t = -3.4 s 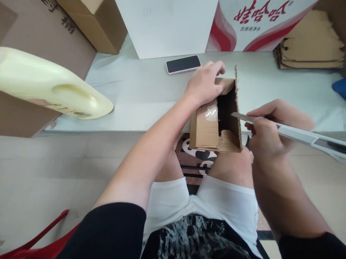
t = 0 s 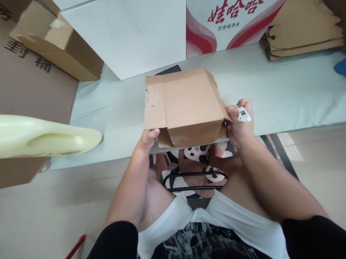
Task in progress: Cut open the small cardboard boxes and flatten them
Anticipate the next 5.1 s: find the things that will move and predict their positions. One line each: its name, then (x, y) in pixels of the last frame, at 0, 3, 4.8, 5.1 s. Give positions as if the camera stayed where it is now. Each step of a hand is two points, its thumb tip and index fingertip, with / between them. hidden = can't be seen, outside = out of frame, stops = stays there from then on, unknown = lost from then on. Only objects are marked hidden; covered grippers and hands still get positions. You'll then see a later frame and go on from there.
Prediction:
small brown cardboard box: (185, 107) (187, 130) (301, 23) (301, 23)
white utility knife: (243, 114) (257, 115) outside (309, 52)
left hand: (159, 131)/(163, 117) (153, 110)/(157, 114) (138, 106)/(142, 107) (123, 112)/(128, 113)
right hand: (223, 105)/(239, 107) (220, 110)/(225, 104) (321, 51)/(339, 30) (261, 63)/(261, 61)

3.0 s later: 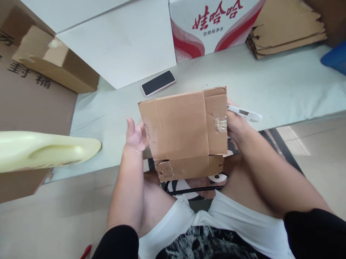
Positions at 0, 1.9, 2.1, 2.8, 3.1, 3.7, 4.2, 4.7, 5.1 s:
small brown cardboard box: (185, 132) (286, 19) stops
small brown cardboard box: (58, 61) (58, 61) (58, 61) (58, 61) (79, 77) (124, 112) (162, 134) (175, 115) (172, 110)
white utility knife: (244, 113) (344, 33) (285, 50) (78, 80) (91, 83) (148, 96) (255, 150) (252, 130) (250, 117)
left hand: (146, 116)/(151, 119) (131, 113)/(135, 114) (117, 120)/(122, 120) (77, 132)/(84, 131) (67, 132)/(82, 131) (36, 145)/(47, 145) (115, 104)/(120, 109) (115, 102)/(127, 113) (109, 101)/(128, 106)
right hand: (209, 111)/(214, 105) (302, 47)/(314, 27) (244, 63)/(244, 62) (70, 92)/(79, 95) unknown

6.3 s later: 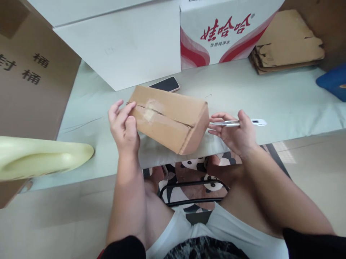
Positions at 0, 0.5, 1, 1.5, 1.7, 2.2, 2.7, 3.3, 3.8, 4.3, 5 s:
small brown cardboard box: (169, 119) (176, 106) (186, 119) (185, 122) (180, 131) (195, 138) (187, 139) (182, 141) stops
white utility knife: (239, 124) (237, 134) (244, 137) (233, 150) (232, 150) (270, 120) (241, 132) (236, 135) (235, 133) (234, 132) (231, 132)
left hand: (131, 114)/(134, 105) (136, 114)/(152, 128) (164, 127)/(163, 134) unknown
right hand: (240, 104)/(214, 118) (249, 119)/(209, 108) (258, 122)/(209, 129) (220, 153)/(186, 154) (229, 148)/(190, 157) (212, 104)/(208, 110) (204, 125)/(201, 130) (202, 127)/(201, 130) (202, 128)/(201, 131) (201, 129)/(201, 131) (204, 131)/(202, 135)

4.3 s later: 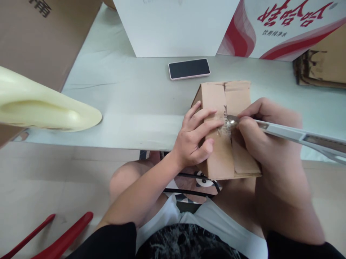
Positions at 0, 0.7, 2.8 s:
white utility knife: (292, 135) (290, 133) (312, 169)
right hand: (241, 122)/(240, 125) (246, 126)/(242, 129) (270, 150)/(252, 145)

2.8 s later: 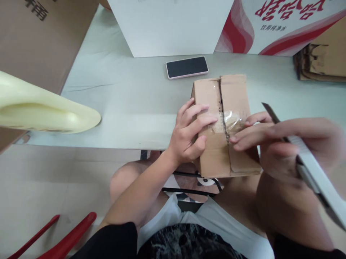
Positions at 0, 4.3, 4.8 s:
small brown cardboard box: (225, 127) (189, 110) (193, 115)
white utility knife: (308, 165) (297, 128) hidden
right hand: (265, 148)/(248, 143) (275, 104)/(264, 107) unknown

